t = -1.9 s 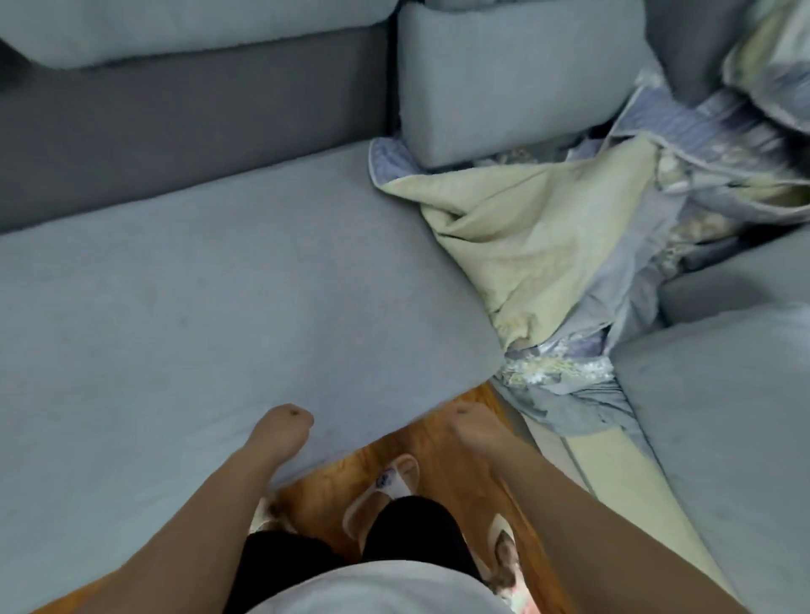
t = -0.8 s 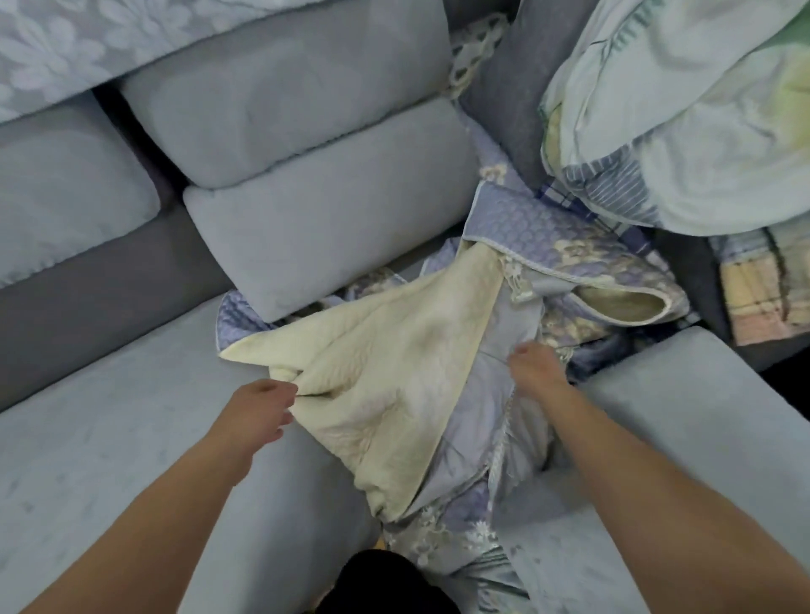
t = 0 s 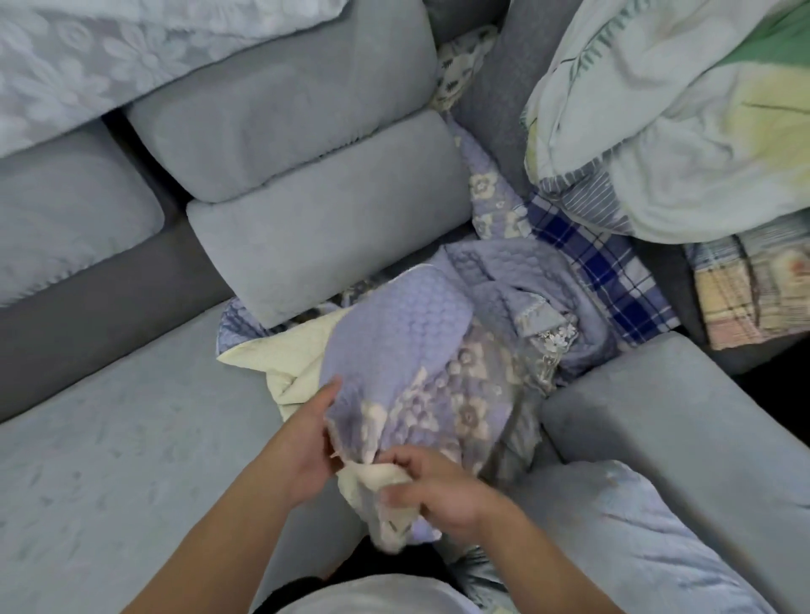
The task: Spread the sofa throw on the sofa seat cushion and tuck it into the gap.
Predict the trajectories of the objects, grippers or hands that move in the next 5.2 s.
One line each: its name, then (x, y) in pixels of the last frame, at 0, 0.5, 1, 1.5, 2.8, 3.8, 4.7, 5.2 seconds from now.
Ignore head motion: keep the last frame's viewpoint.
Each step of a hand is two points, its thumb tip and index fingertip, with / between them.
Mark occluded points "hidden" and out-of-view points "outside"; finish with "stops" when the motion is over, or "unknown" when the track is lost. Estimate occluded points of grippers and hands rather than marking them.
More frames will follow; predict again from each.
lavender quilted floral sofa throw with lace trim: (437, 361) (385, 391) (214, 502) outside outside outside (20, 549) (26, 591)
left hand: (344, 381)/(365, 397) (142, 459)/(132, 444) outside outside outside outside outside unknown
right hand: (380, 503)/(371, 480) (378, 491)/(378, 477) outside outside outside outside outside outside

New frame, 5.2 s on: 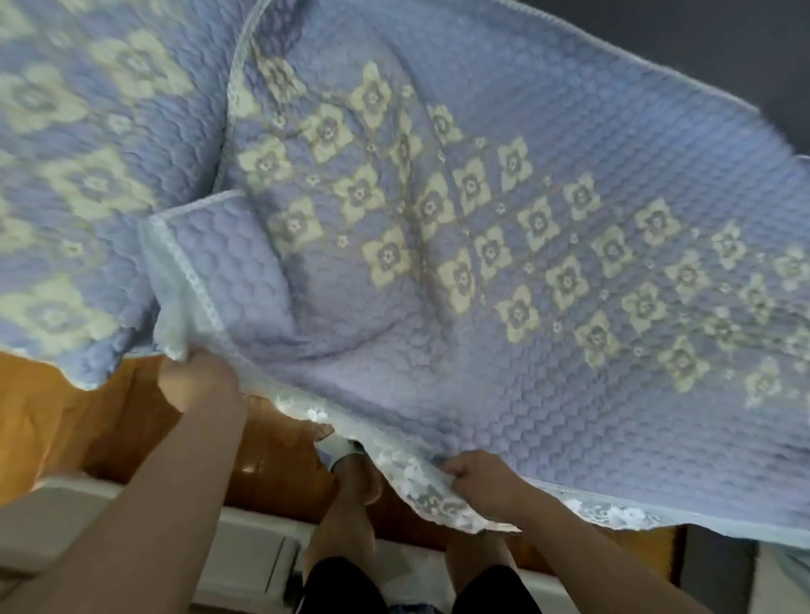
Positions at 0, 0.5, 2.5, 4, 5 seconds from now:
lavender quilted floral sofa throw with lace trim: (557, 279) (459, 244) (375, 294) (683, 295) (756, 322)
right hand: (460, 483)/(440, 484) (399, 320)/(387, 313) (267, 226)/(249, 191) (782, 431)/(807, 423) outside

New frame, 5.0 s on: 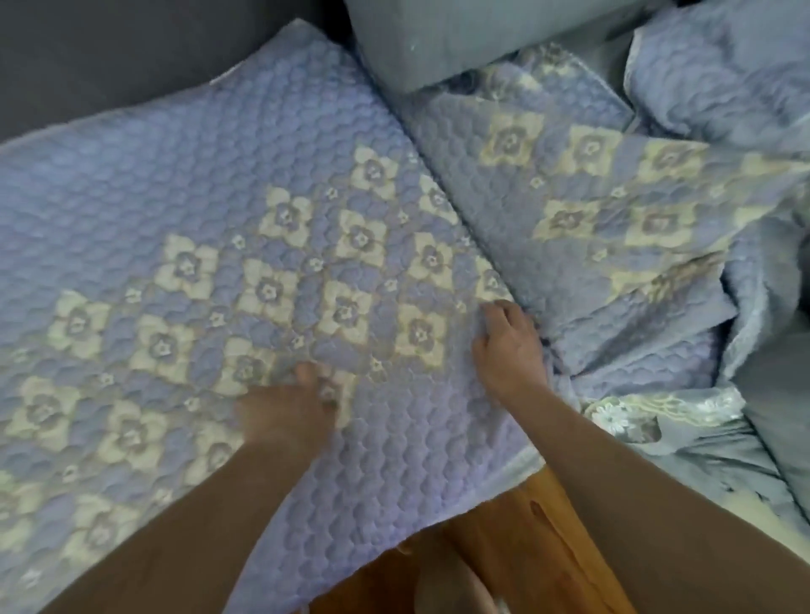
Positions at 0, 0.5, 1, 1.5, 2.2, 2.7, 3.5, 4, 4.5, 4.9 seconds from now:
lavender quilted floral sofa throw with lace trim: (259, 329) (186, 291) (239, 219) (232, 203) (243, 187) (266, 177) (252, 191) (155, 242) (77, 287) (61, 266)
left hand: (329, 392)/(306, 370) (242, 240)/(206, 209) (189, 118)/(155, 98) (181, 124)/(153, 95) (203, 113)/(205, 102) (227, 89)/(230, 109) (228, 76)/(233, 91) (50, 201)/(1, 180) outside outside
right hand: (484, 336)/(486, 308) (330, 194)/(338, 158) (306, 66)/(321, 64) (331, 27)/(348, 12) (286, 66)/(289, 65) (289, 79)/(292, 81) (260, 85)/(276, 101) (196, 102)/(215, 111) (82, 162)/(96, 138) (93, 159)/(96, 137)

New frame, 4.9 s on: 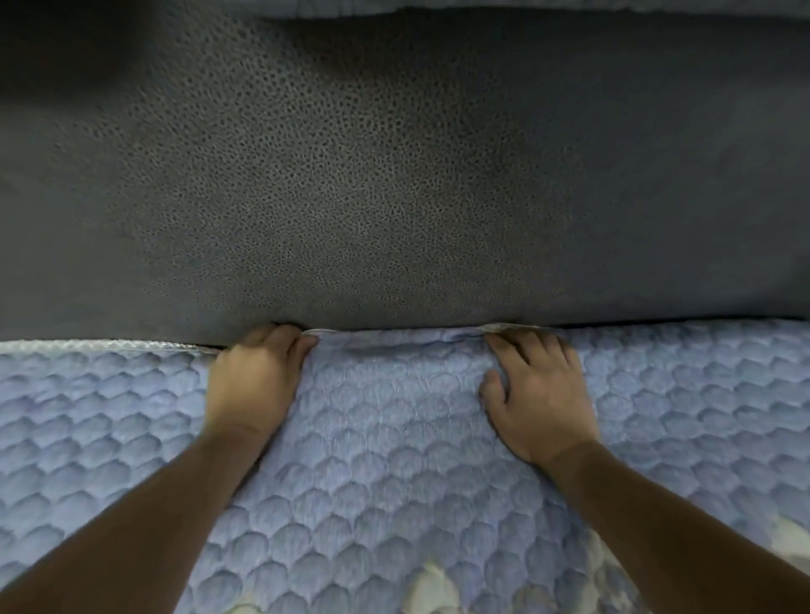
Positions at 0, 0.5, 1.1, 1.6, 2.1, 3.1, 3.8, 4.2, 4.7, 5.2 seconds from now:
lavender quilted floral sofa throw with lace trim: (399, 500) (404, 498) (422, 509) (459, 500) (480, 513) (112, 595) (132, 547) (162, 536) (169, 524) (136, 544)
left hand: (308, 337)/(292, 349) (288, 334)/(284, 333) (357, 342)/(340, 364) (431, 336)/(419, 337) (430, 352)/(413, 362) outside (43, 405)/(37, 389) (99, 344)/(104, 366) (166, 350)/(182, 360) (87, 355)/(88, 369)
right hand: (496, 371)/(499, 339) (498, 371)/(503, 338) (476, 347)/(489, 368) (479, 357)/(489, 370) (528, 349)/(534, 364) (234, 409)/(256, 363) (247, 402)/(268, 362) (228, 364)/(263, 359) (195, 358)/(218, 358) (201, 375)/(197, 370)

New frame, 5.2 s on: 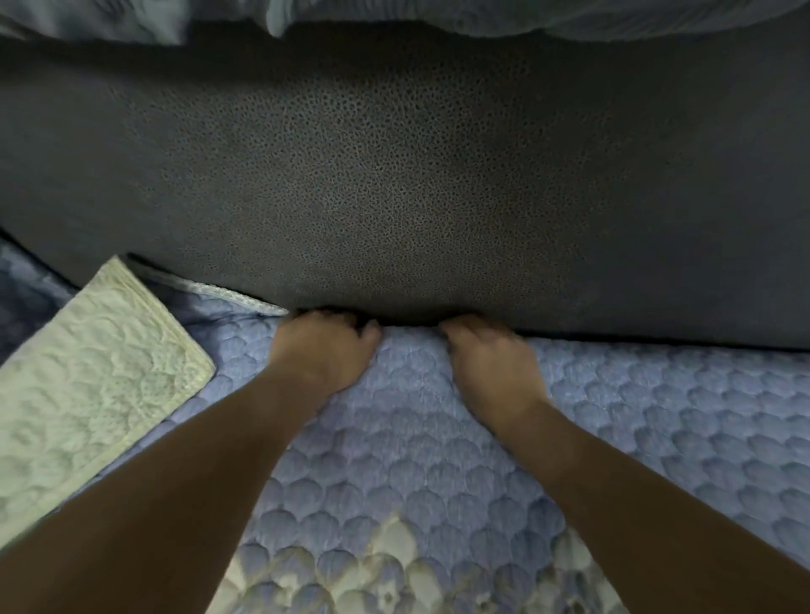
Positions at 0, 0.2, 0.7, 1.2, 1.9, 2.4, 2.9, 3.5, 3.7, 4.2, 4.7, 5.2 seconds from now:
lavender quilted floral sofa throw with lace trim: (418, 500) (405, 497) (246, 544) (204, 507) (168, 487) (160, 502) (157, 484) (121, 562) (135, 548) (118, 525) (110, 510) (130, 502)
left hand: (370, 321)/(346, 334) (368, 321)/(347, 331) (138, 360)/(129, 359) (107, 319)/(102, 303) (119, 304)/(120, 305) (89, 345)/(97, 328) (74, 339)/(52, 315) outside outside outside outside outside
right hand: (466, 353)/(458, 348) (401, 339)/(407, 329) (276, 379)/(277, 352) (161, 336)/(210, 310) (150, 322)/(166, 316) (168, 307)/(188, 325) (171, 311)/(195, 327) (60, 379)/(46, 359) (7, 369)/(38, 356) outside/(40, 356) outside/(20, 339) outside/(17, 361)

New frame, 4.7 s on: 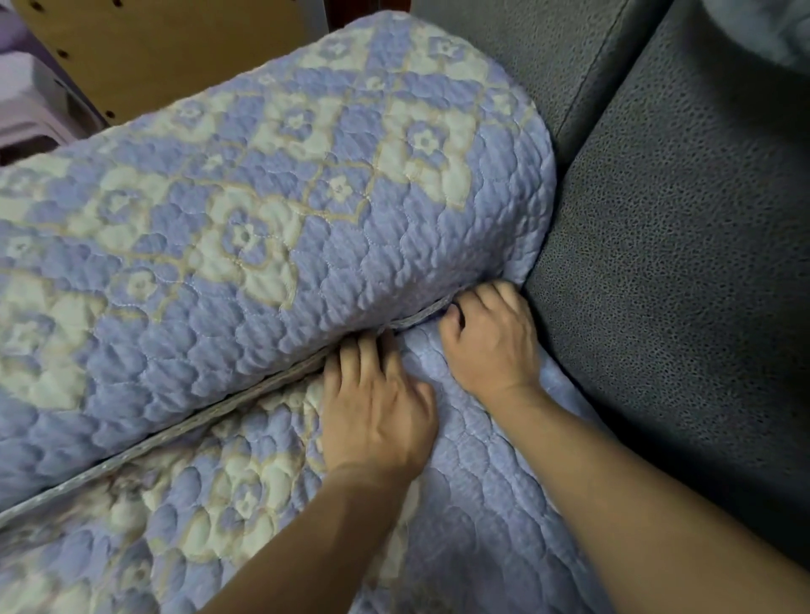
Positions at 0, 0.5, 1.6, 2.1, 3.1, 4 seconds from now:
lavender quilted floral sofa throw with lace trim: (424, 532) (421, 515) (415, 508) (439, 510) outside outside
left hand: (407, 379)/(379, 338) (424, 333)/(397, 346) (412, 327)/(395, 336) (421, 308)/(407, 290) (209, 578)/(187, 499) outside
right hand: (457, 306)/(467, 313) (435, 312)/(435, 308) (418, 308)/(416, 291) (430, 311)/(425, 313) (459, 327)/(465, 329) (273, 449)/(282, 403)

